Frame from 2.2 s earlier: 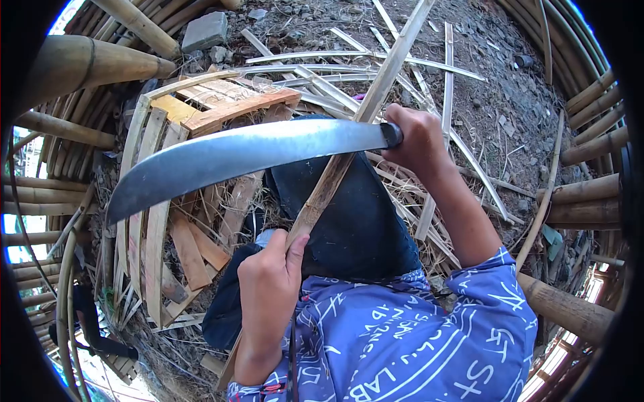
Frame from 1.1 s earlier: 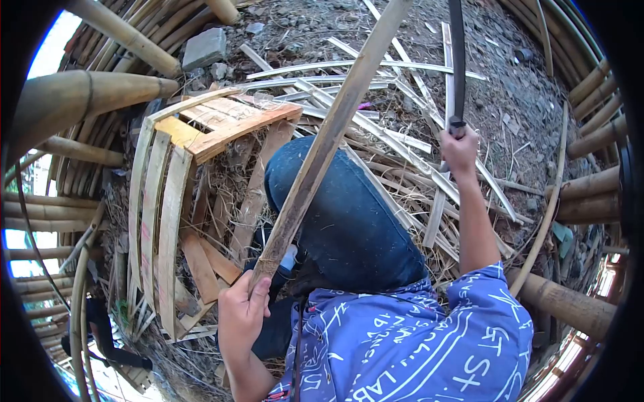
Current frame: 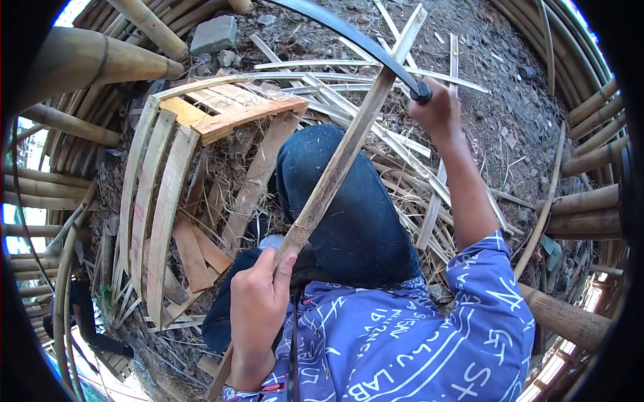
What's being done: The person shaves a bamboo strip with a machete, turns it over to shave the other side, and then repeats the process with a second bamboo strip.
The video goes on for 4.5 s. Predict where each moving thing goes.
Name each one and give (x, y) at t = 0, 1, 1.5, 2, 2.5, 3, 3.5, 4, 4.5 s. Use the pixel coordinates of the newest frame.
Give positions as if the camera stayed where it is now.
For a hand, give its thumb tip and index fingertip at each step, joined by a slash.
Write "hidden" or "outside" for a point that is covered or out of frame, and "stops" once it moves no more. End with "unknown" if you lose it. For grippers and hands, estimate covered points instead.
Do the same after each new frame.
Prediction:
machete: (352, 35) (478, 12) outside (397, 18) (430, 71) (418, 61) (424, 73) (421, 68) (418, 72)
long split bamboo strip: (334, 176) (191, 130) (176, 157) (180, 153) (176, 164) (176, 164) (168, 172) (162, 180) (164, 183)
left hand: (289, 252)/(278, 269) (164, 198)/(170, 216) (183, 144)/(166, 154) (182, 151)/(166, 149) (224, 257)/(217, 257) (164, 257)/(161, 259) (146, 230)/(144, 220) (152, 228)/(144, 225) (168, 253)/(153, 250)
right hand: (418, 92)/(419, 92) (427, 71)/(429, 74) (307, 56)/(316, 57) (369, 66)/(373, 68) (409, 66)/(411, 71) (394, 68)/(396, 73) (403, 68)/(405, 73) stops

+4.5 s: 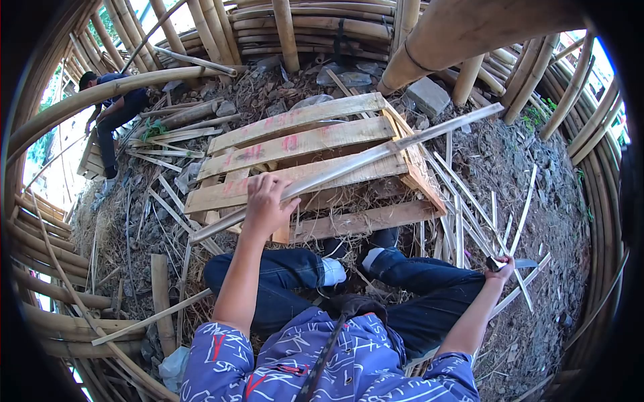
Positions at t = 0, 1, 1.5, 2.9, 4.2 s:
machete: (516, 263) (516, 269) (532, 271) (416, 195) (557, 297)
long split bamboo strip: (352, 163) (375, 201) (391, 204) (405, 203) (444, 194)
left hand: (295, 197)/(289, 182) (286, 224)/(279, 212) (321, 225)/(314, 211) (325, 242)/(315, 234) (369, 237)/(355, 220)
right hand: (508, 252)/(507, 256) (508, 253)/(507, 257) (473, 280)/(480, 276) (443, 267)/(449, 264) (497, 319)/(507, 313)

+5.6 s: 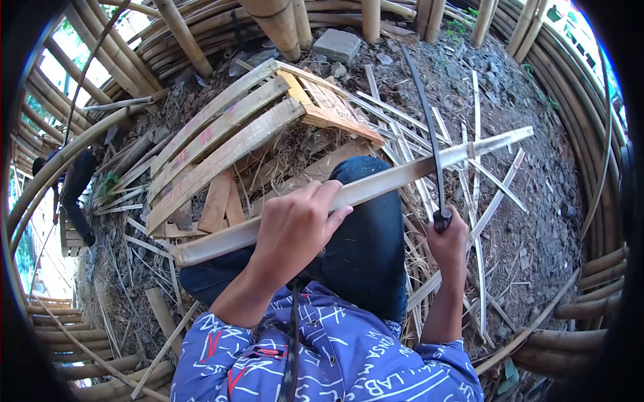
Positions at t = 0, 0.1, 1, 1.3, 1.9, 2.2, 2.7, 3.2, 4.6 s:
machete: (431, 131) (451, 137) (370, 119) (394, 112) (444, 101) (445, 100) (442, 98) (379, 116) (386, 117)
long split bamboo strip: (377, 184) (382, 182) (383, 181) (381, 182) (381, 182) (351, 192) (360, 190) (397, 177) (408, 171)
left hand: (348, 210)/(335, 189) (350, 209)/(336, 187) (362, 204)/(348, 183) (361, 203)/(347, 183) (358, 204)/(339, 183) (324, 212)/(305, 175) (293, 228)/(259, 216) (359, 213)/(322, 205) (373, 206)/(343, 202)
right hand: (434, 221)/(439, 217) (443, 219)/(447, 216) (408, 211)/(415, 202) (425, 200)/(431, 195) (418, 208)/(424, 162) (415, 206)/(425, 160) (427, 203)/(441, 166) (390, 217)/(419, 187) (389, 201)/(402, 204)

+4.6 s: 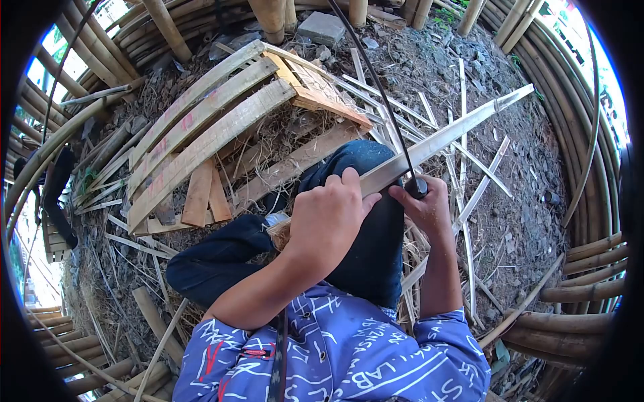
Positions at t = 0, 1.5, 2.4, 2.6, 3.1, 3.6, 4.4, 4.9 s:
machete: (385, 100) (451, 92) (391, 93) (457, 91) (431, 123) (442, 140) (374, 112) (468, 92)
long split bamboo strip: (413, 158) (405, 161) (405, 162) (404, 163) (411, 159) (424, 157) (416, 159) (448, 146)
left hand: (377, 193)/(344, 189) (370, 201)/(345, 195) (371, 196)/(344, 195) (367, 196)/(342, 195) (366, 197)/(342, 196) (370, 196)/(345, 193) (355, 201)/(327, 198) (350, 205)/(322, 194)
right hand: (389, 188)/(401, 190) (443, 173)/(447, 182) (431, 173)/(435, 178) (457, 163)/(459, 174) (436, 170)/(442, 177) (437, 183)/(443, 193) (441, 174)/(447, 176) (451, 169)/(452, 177)

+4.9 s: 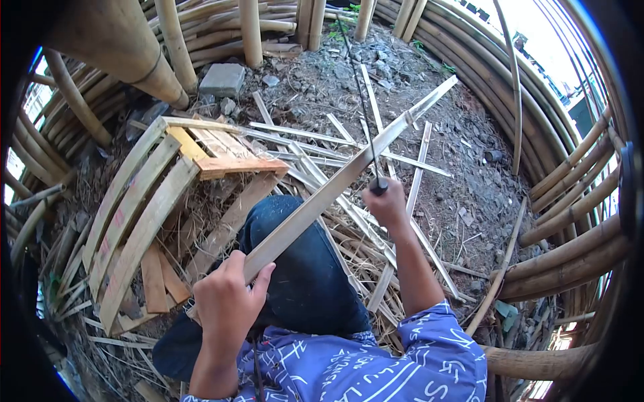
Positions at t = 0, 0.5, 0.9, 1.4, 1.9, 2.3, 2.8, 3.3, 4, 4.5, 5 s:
machete: (362, 106) (386, 62) (333, 75) (318, 187) (420, 128) (473, 65) (473, 91) (438, 177) (373, 200) (303, 174) (332, 150)
long split bamboo strip: (347, 176) (268, 189) (286, 176) (244, 185) (399, 140) (452, 139) (373, 129) (342, 227) (319, 225) (309, 233) (312, 232)
left hand: (269, 267)/(242, 266) (170, 254)/(134, 257) (160, 215)/(107, 205) (158, 184)/(140, 137) (223, 209)/(203, 160) (217, 217)/(200, 168) (268, 242)/(237, 177) (245, 288)/(213, 284) (205, 319)/(177, 322) (210, 328)/(180, 331) (207, 322)/(177, 321)
right hand: (367, 188)/(371, 194) (364, 180)/(370, 182) (382, 174)/(384, 152) (400, 232)/(412, 223) (446, 193)/(456, 196) (457, 92)/(461, 105) (440, 84)/(434, 92) (397, 202)/(389, 204) (375, 227)/(380, 223) (374, 217)/(377, 209) (381, 208)/(386, 201)

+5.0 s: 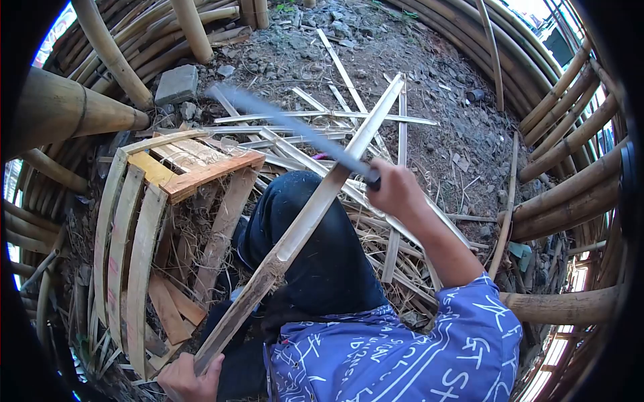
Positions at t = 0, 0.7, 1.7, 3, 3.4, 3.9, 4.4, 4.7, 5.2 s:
machete: (302, 131) (337, 87) (296, 107) (305, 89) (284, 103) (296, 96) (391, 83) (402, 82) (364, 83)
long split bamboo strip: (302, 229) (299, 248) (285, 252) (230, 305) (254, 280) (254, 274) (239, 265) (251, 265) (258, 277)
left hand: (223, 354)/(195, 362) (223, 378)/(198, 388) (204, 377)/(170, 377) (217, 340)/(186, 355) (226, 350)/(194, 367) (219, 355)/(188, 374) (198, 374)/(173, 384) (194, 378)/(166, 380) (181, 398)/(158, 398)
right hand: (372, 182)/(375, 173) (376, 134)/(380, 136) (359, 171)/(365, 167) (359, 175)/(362, 161) (355, 160)/(361, 158) (359, 143)/(361, 144) (399, 132)/(402, 137) (389, 158)/(393, 161) (389, 142)/(391, 140)

